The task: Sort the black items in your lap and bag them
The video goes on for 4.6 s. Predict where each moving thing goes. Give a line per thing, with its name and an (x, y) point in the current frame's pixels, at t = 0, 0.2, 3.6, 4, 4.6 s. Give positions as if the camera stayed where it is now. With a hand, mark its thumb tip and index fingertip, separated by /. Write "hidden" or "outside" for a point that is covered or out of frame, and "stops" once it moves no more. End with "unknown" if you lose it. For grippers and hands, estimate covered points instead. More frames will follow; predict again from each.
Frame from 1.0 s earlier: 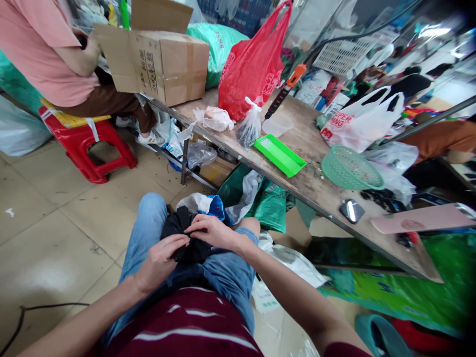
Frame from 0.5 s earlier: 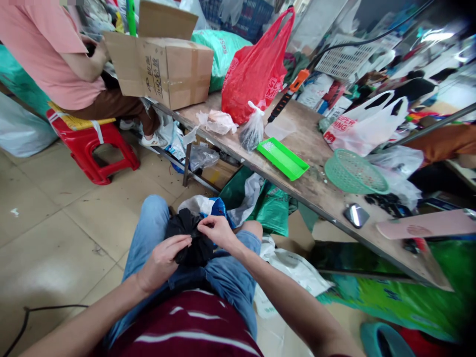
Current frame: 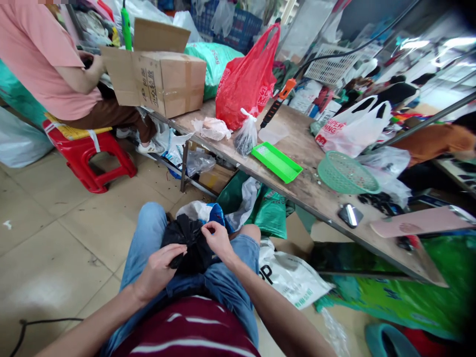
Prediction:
black plastic bag bundle: (189, 245) (187, 245) (218, 217) (204, 221) (206, 227)
blue and white woven sack: (202, 212) (202, 212) (188, 220) (187, 219) (185, 218)
left hand: (182, 256)/(188, 251) (184, 252)/(187, 248) (192, 204)/(194, 209) unknown
right hand: (205, 229)/(203, 230) (201, 245)/(196, 223) (245, 202)/(245, 198) (226, 215)/(220, 210) (224, 226)/(220, 221)

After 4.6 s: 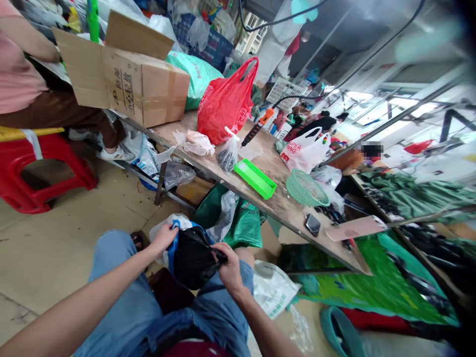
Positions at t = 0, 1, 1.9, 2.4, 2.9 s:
black plastic bag bundle: (195, 258) (183, 248) hidden hidden (182, 235)
blue and white woven sack: (170, 248) (175, 240) (178, 237) (174, 225) (190, 232)
left hand: (178, 229)/(178, 228) (186, 217)/(188, 215) (183, 220)/(188, 219) (191, 227)/(199, 221) (173, 211)/(175, 208)
right hand: (214, 254)/(210, 249) (189, 230)/(188, 228) unknown

